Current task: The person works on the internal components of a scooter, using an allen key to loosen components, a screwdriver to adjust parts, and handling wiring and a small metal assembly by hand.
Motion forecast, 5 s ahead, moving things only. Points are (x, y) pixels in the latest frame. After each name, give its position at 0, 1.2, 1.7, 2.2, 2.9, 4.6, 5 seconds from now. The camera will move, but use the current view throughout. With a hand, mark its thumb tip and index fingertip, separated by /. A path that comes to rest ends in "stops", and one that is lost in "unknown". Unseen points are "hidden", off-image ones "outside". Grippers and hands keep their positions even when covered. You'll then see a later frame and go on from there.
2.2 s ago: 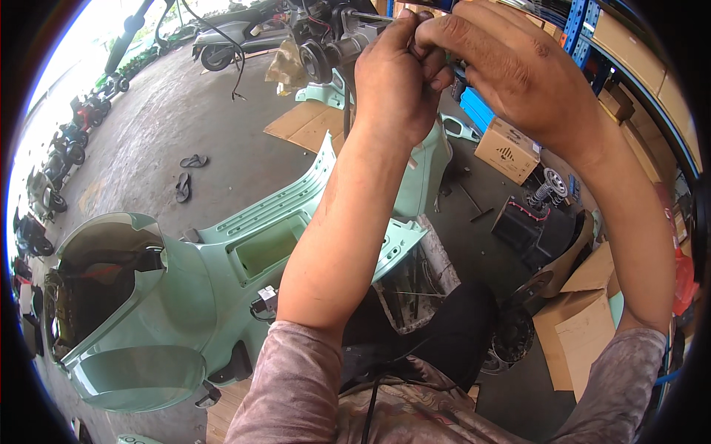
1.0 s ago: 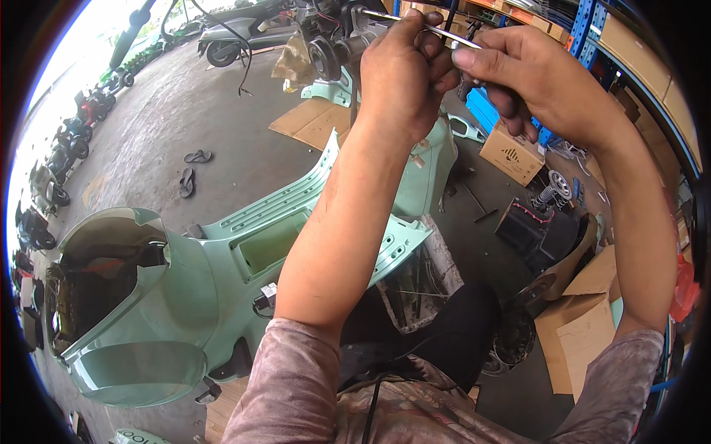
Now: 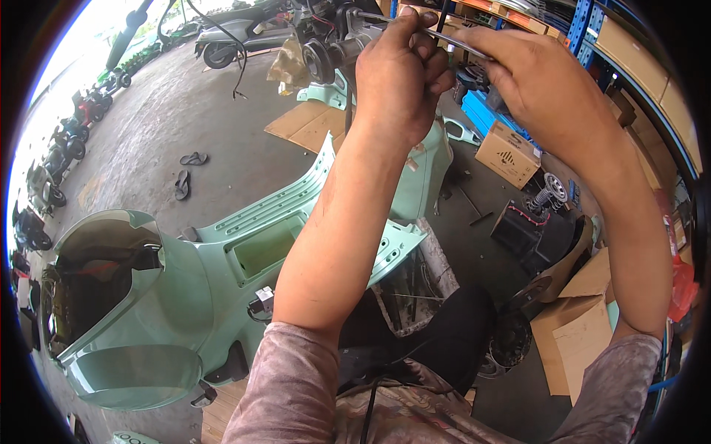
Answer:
silver L-shaped allen key: (442, 37) (433, 40) (438, 38) (437, 25) (431, 31) (428, 84) (394, 125)
metal ignition lock assembly with orange lead: (337, 55) (333, 56) (332, 56) (329, 58) (333, 57) (363, 68) (370, 85)
left hand: (409, 15)/(432, 23) (403, 19)/(435, 29) (406, 24)/(417, 42) (397, 17)/(424, 30) (404, 19)/(437, 24) (351, 80)/(352, 33) (368, 82)/(353, 61)
right hand: (477, 60)/(466, 34) (461, 68)/(452, 52) (470, 62)/(460, 22) (465, 67)/(447, 76) (469, 65)/(466, 32) (446, 119)/(435, 84) (414, 163)/(400, 140)

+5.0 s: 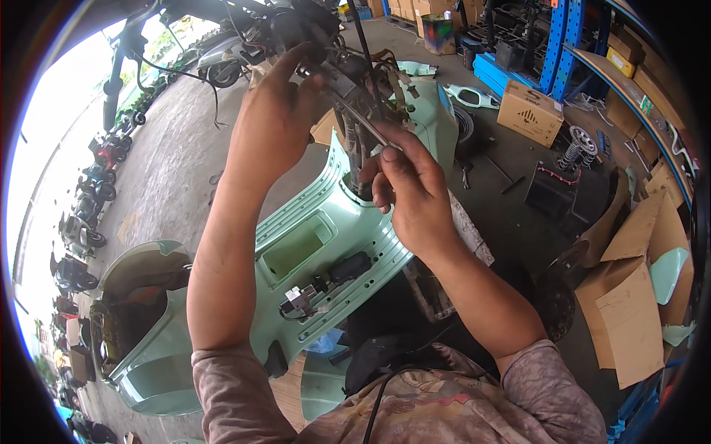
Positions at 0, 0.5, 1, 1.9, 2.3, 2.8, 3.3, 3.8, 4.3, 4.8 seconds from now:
silver L-shaped allen key: (358, 115) (343, 153) (340, 168) (376, 222) (394, 242) (402, 257) (394, 265) (373, 257) (372, 255) hidden
metal ignition lock assembly with orange lead: (337, 80) (336, 120) stops
small metal bolt: hidden hidden hidden hidden (303, 121) (359, 246) hidden hidden hidden hidden
left hand: (319, 82)/(305, 65) (300, 108)/(298, 112) (302, 120)/(308, 128) (302, 127)/(318, 130) (304, 130)/(315, 131) (350, 241)/(362, 240) (352, 279)/(347, 266) (362, 295)/(351, 277) (352, 314)/(344, 302) (351, 171)/(290, 135)
right hand: (386, 149)/(370, 129) (373, 177)/(356, 161) (356, 195)/(351, 181) (395, 250)/(393, 240) (406, 264)/(405, 254) (416, 278)/(413, 270) (410, 279)/(404, 270) (377, 300)/(370, 267) (374, 282)/(368, 259) (372, 269)/(375, 237)

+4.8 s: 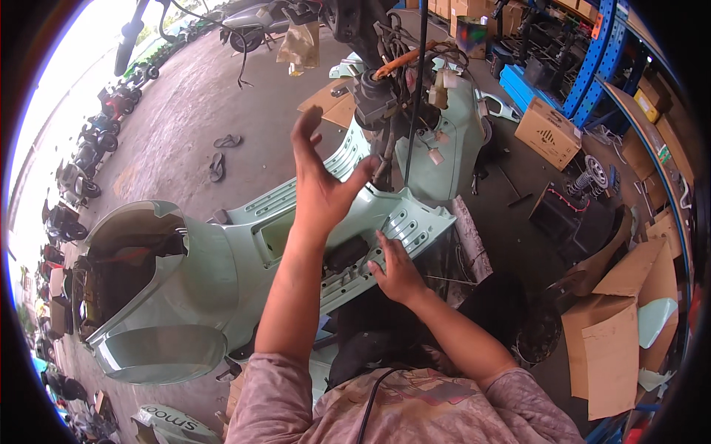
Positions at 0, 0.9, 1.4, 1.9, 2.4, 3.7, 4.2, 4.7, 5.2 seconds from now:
metal ignition lock assembly with orange lead: (375, 100) (334, 105) (342, 117) (345, 113) (352, 112) (361, 112) (361, 114) (356, 106) (368, 114)
white wiring connector on black wire: hidden hidden hidden hidden (432, 19) (415, 172) (411, 173) (445, 158) (528, 93)
left hand: (373, 159)/(314, 110) (303, 83)/(344, 75) (329, 109)/(349, 88) (360, 129)/(341, 89) (359, 131)/(335, 91) (391, 184)/(388, 168) (403, 194)/(391, 170) (372, 169)/(363, 146) (223, 116)/(255, 94)
right hand: (371, 262)/(379, 230) (430, 219)/(430, 189) (372, 63)/(387, 51) (396, 33)/(400, 23) (422, 36)/(412, 21) (414, 188)/(416, 162) (408, 186)/(419, 172) (446, 178)/(441, 152) (523, 97)/(505, 88)

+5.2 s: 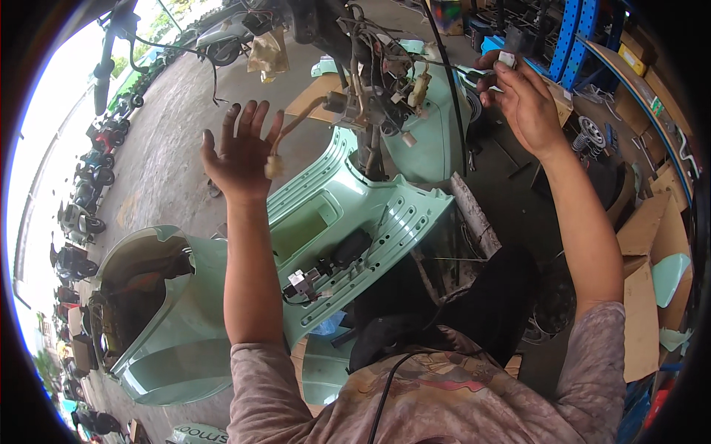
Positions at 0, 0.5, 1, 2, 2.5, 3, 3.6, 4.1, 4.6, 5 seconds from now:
metal ignition lock assembly with orange lead: (349, 107) (348, 105) (346, 107) (346, 107) (336, 107) (312, 104) (313, 105) (318, 105) (328, 109) (328, 117)
long green-handled screwdriver: (458, 260) (458, 260) (458, 260) (483, 230) (533, 162) (458, 98) (458, 107) (463, 113) (476, 133) (472, 121)
white wiring connector on black wire: (505, 60) (482, 93) stops
left hand: (209, 132)/(237, 105) (344, 122)/(325, 99) (283, 213)/(289, 203) (365, 155)/(317, 132) (343, 106)/(322, 91) (326, 107)/(302, 82) (327, 109)/(306, 82) (334, 117)/(308, 92) (344, 122)/(321, 97) (345, 128)/(323, 107)
right hand: (503, 65)/(483, 59) (510, 136)/(510, 116) (544, 262)/(542, 257) (510, 237)/(514, 231) (642, 265)/(633, 228) (608, 169)/(599, 131) (592, 159)/(585, 126) (604, 166)/(594, 113) (600, 182)/(594, 161) (588, 164)/(582, 98)

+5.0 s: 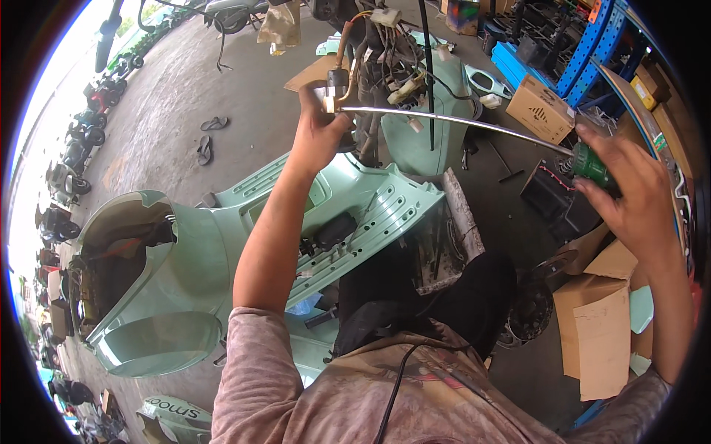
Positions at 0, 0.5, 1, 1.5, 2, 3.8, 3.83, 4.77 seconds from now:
metal ignition lock assembly with orange lead: (334, 97) (340, 96) (345, 99) (348, 108) (352, 113) (366, 119) (366, 117) (358, 116)
long green-handled screwdriver: (489, 127) (504, 114) (509, 109) (507, 113) (507, 123) hidden hidden hidden
left hand: (349, 110)/(330, 86) (352, 112)/(332, 85) (358, 115)/(339, 87) (337, 108)/(341, 87) (338, 97)/(343, 86) (350, 105)/(351, 98) (350, 105)/(351, 98) (343, 104)/(342, 94)
right hand: (586, 186)/(592, 124) (652, 152)/(660, 104) (654, 150)/(657, 95) (655, 150)/(652, 108) (637, 157)/(637, 126) (398, 122)/(406, 136) (391, 115)/(400, 130) (368, 108)/(370, 111)

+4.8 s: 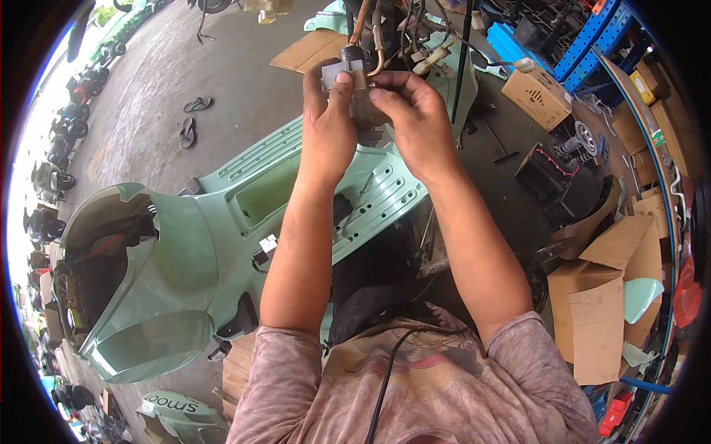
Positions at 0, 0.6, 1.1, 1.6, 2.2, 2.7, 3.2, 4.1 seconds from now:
metal ignition lock assembly with orange lead: (357, 91) (361, 88) (356, 91) (356, 99) (329, 93) (307, 97) (312, 97) (348, 110)
small metal screw: hidden hidden hidden hidden hidden hidden (339, 121) (354, 215)
left hand: (340, 78)/(337, 67) (344, 78)/(338, 68) (338, 77)/(336, 68) (335, 77)/(339, 66) (335, 65)/(316, 59) (319, 54)/(320, 63) (314, 57)/(325, 69) (344, 60)/(356, 64)
right hand: (369, 82)/(370, 86) (371, 81)/(372, 88) (368, 83)/(368, 87) (395, 103)/(387, 94) (351, 103)/(323, 105) (346, 107)/(322, 106) (356, 128)/(338, 124) (354, 217)/(358, 210)

